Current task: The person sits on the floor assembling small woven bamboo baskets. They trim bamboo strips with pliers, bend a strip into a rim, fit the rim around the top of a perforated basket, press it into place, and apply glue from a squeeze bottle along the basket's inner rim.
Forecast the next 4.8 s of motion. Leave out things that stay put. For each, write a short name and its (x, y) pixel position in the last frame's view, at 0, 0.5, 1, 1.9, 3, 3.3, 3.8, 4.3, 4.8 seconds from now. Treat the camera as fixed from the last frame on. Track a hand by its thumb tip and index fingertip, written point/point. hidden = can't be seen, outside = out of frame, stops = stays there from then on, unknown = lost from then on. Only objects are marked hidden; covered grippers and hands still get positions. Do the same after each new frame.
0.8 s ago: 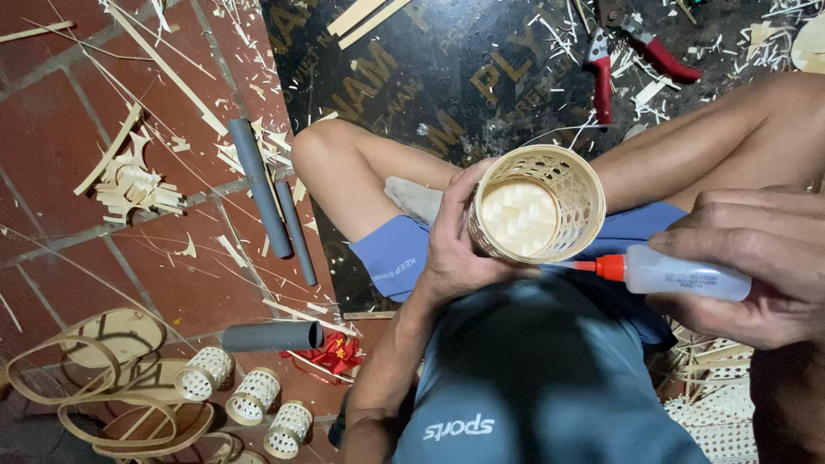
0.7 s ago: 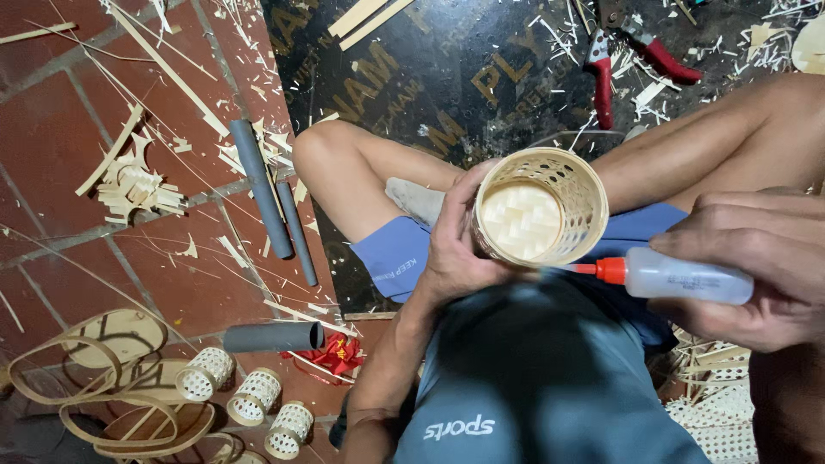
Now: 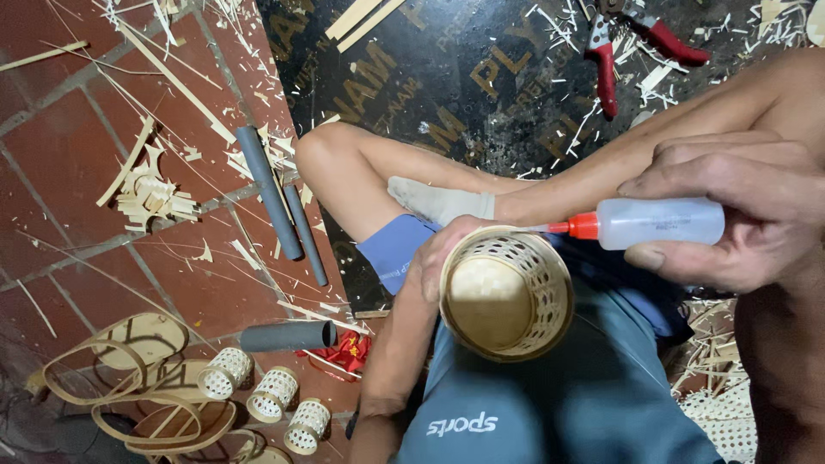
perforated woven bamboo basket: (505, 293) (514, 291) (518, 277) (509, 289) (516, 267) (511, 255) (512, 254) (513, 254) (474, 149)
glue squeeze bottle with red nozzle: (648, 223) (645, 222) (669, 233) (525, 256) (560, 275) (531, 279) (595, 240) (648, 208) (694, 180)
left hand: (432, 298)/(516, 241) (462, 268)/(525, 239) (477, 298)/(528, 226) (482, 324)/(536, 220) (480, 294)/(491, 195) (492, 273)/(478, 216) (490, 285)/(484, 221) (493, 279)/(478, 217) (421, 175)/(473, 143)
right hand: (632, 240)/(639, 187) (624, 240)/(635, 188) (614, 251)/(618, 207) (585, 318)/(555, 290) (616, 267)/(575, 232) (605, 306)/(559, 272) (578, 340)/(553, 297) (577, 326)/(543, 288) (662, 213)/(658, 170)

